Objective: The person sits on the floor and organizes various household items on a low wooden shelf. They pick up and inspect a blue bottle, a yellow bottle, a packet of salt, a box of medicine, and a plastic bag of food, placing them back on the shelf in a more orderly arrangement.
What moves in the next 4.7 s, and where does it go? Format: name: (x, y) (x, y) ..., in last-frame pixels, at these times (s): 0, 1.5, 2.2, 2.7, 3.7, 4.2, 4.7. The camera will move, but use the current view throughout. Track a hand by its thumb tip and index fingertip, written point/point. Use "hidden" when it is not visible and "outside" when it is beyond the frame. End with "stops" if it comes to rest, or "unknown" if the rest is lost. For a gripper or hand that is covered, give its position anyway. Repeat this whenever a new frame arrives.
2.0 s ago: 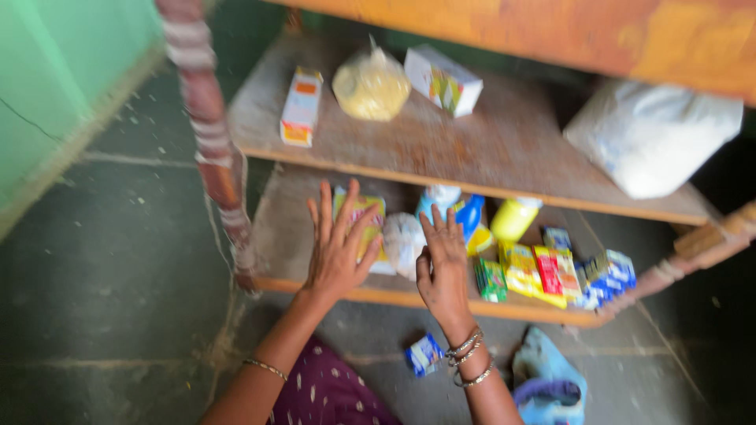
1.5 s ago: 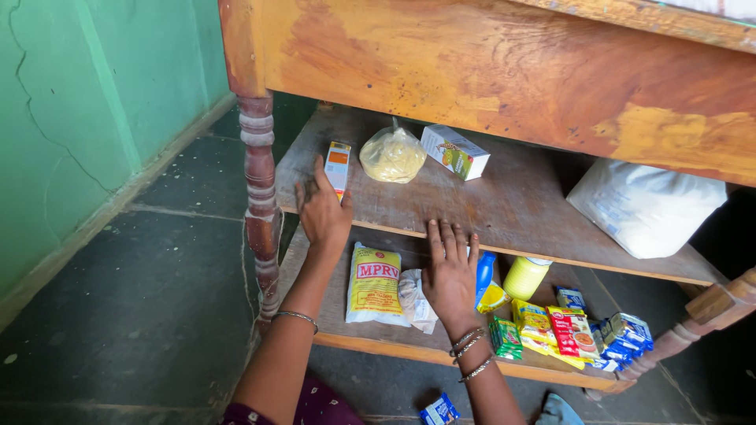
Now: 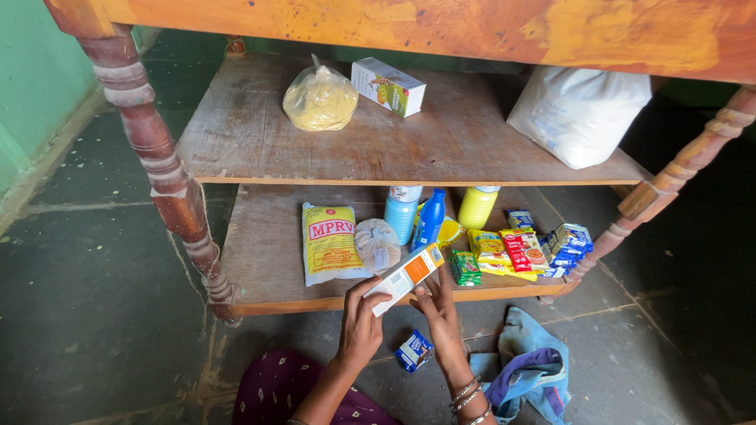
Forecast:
white and orange toothpaste box: (404, 279) (384, 292) (379, 300) (379, 304) (426, 333) (427, 333) (405, 323)
left hand: (378, 307)/(386, 295) (357, 295)/(336, 274) (367, 304)/(332, 280) (341, 300)/(331, 287) (404, 353)/(395, 316) (399, 334)/(392, 310) (375, 307)/(371, 296)
right hand: (423, 289)/(441, 263) (414, 292)/(419, 290) (398, 314)/(410, 295) (398, 318)/(405, 303) (468, 326)/(457, 328) (462, 331)/(453, 333) (438, 332)/(439, 329)

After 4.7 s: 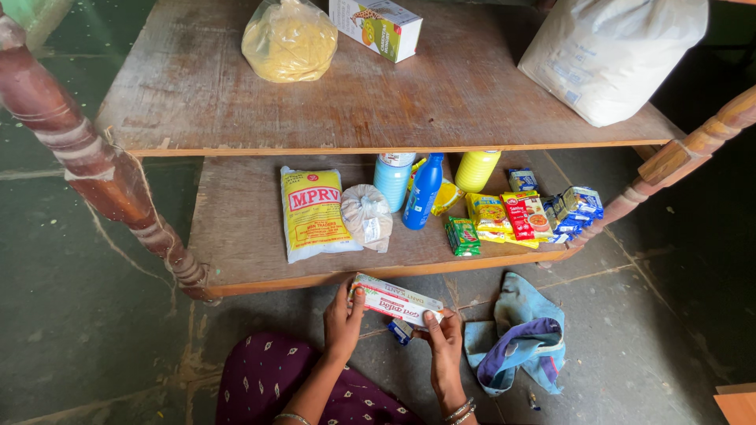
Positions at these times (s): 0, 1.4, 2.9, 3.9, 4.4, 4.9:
white and orange toothpaste box: (396, 301) (412, 317) (402, 292) (357, 260) (254, 226) (266, 209)
left hand: (361, 290)/(357, 276) (404, 334)/(394, 307) (393, 305)/(373, 273) (348, 278)/(326, 266) (274, 255)/(249, 260) (285, 237)/(265, 233)
right hand: (432, 314)/(433, 309) (463, 309)/(444, 309) (442, 303)/(442, 288) (429, 308)/(429, 292) (404, 304)/(400, 293) (330, 273)/(326, 247)

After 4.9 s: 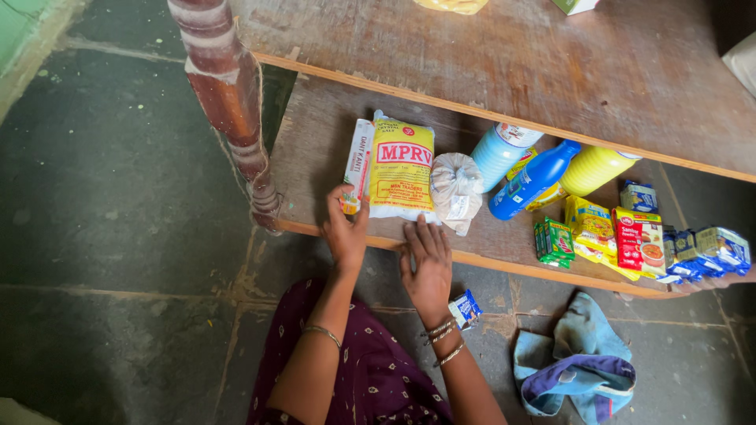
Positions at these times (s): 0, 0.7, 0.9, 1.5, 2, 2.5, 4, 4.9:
white and orange toothpaste box: (357, 164) (366, 213) stops
clear plastic bag of yellow grain: (451, 5) (451, 5) (451, 5) (451, 5) (451, 5) (451, 5) outside (518, 20)
left hand: (366, 199)/(348, 189) (377, 201)/(357, 177) (377, 212)/(358, 186) (409, 235)/(393, 205) (510, 27)/outside (490, 38)/outside outside outside
right hand: (404, 251)/(408, 222) (408, 260)/(409, 224) (402, 269)/(409, 226) (443, 249)/(450, 217) (539, 50)/outside (497, 54)/(562, 2) (516, 44)/(548, 2) (540, 53)/outside

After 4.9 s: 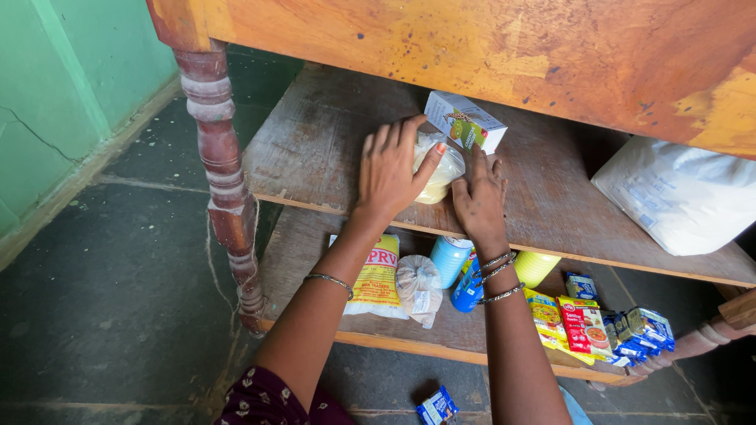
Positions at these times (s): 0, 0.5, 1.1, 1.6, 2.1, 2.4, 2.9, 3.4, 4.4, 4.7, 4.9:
clear plastic bag of yellow grain: (429, 168) (428, 168) (436, 180) (440, 190) (443, 192) (450, 194) (470, 239) (461, 325) (372, 324) (368, 319) (361, 312)
left hand: (441, 149)/(419, 118) (444, 160)/(406, 126) (444, 173)/(424, 152) (437, 173)/(437, 162) (455, 179)/(447, 152) (461, 189)/(455, 153) (475, 298)/(469, 231) (477, 374)/(460, 317) (375, 338)/(369, 316) (363, 323)/(356, 310) (355, 314)/(348, 302)
right hand: (458, 181)/(479, 146) (447, 186)/(465, 150) (456, 172)/(463, 184) (443, 178)/(461, 165) (445, 187)/(467, 182) (459, 195)/(473, 185) (510, 232)/(504, 214) (494, 333)/(494, 307) (385, 340)/(399, 327) (378, 328)/(391, 310) (376, 328)/(391, 300)

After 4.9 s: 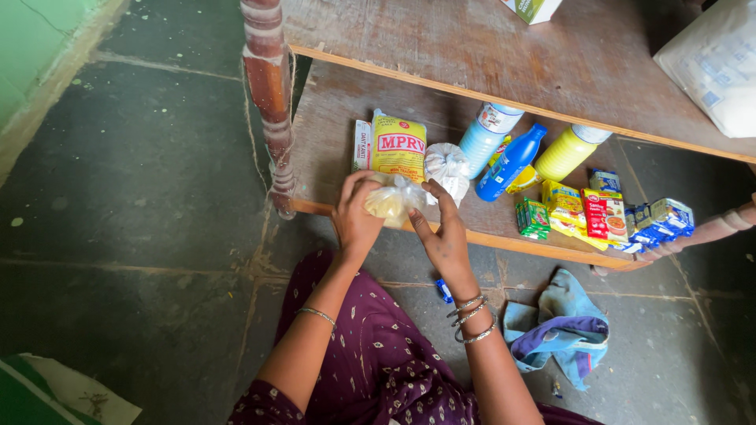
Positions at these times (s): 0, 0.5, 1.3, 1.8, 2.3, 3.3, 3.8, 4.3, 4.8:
clear plastic bag of yellow grain: (390, 201) (375, 188) (369, 189) (366, 190) (340, 183) (337, 171) (327, 149) (337, 154) (337, 154)
left hand: (385, 202)/(378, 188) (372, 192)/(361, 184) (358, 194)/(349, 189) (356, 195)/(344, 190) (331, 192)/(315, 187) (345, 188)/(320, 181) (337, 170)/(309, 166) (375, 167)/(336, 145) (380, 186)/(339, 160)
right hand: (410, 213)/(426, 186) (405, 224)/(411, 201) (397, 226)/(413, 191) (396, 240)/(407, 199) (398, 242)/(410, 200) (400, 238)/(409, 202) (399, 239)/(408, 202) (400, 238)/(409, 203) (400, 247)/(406, 208)

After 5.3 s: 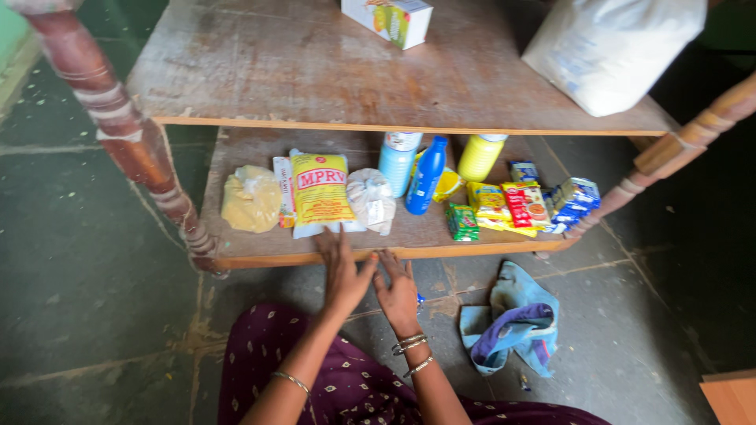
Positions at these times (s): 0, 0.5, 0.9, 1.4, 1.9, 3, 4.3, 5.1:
white and green carton: (386, 17) (386, 17) (386, 17) (386, 17) (386, 17) (395, 24) (493, 101) (434, 214)
left hand: (376, 257)/(339, 224) (444, 259)/(441, 239) (477, 216)/(465, 166) (427, 85)/(411, 32) (417, 85)/(382, 33) (415, 100)/(390, 22) (414, 111)/(397, 53) (397, 270)/(384, 231)
right hand: (376, 274)/(382, 252) (453, 252)/(450, 228) (475, 228)/(493, 210) (456, 88)/(482, 54) (410, 95)/(434, 57) (405, 52)/(429, 15) (500, 167)/(543, 128) (420, 256)/(459, 238)

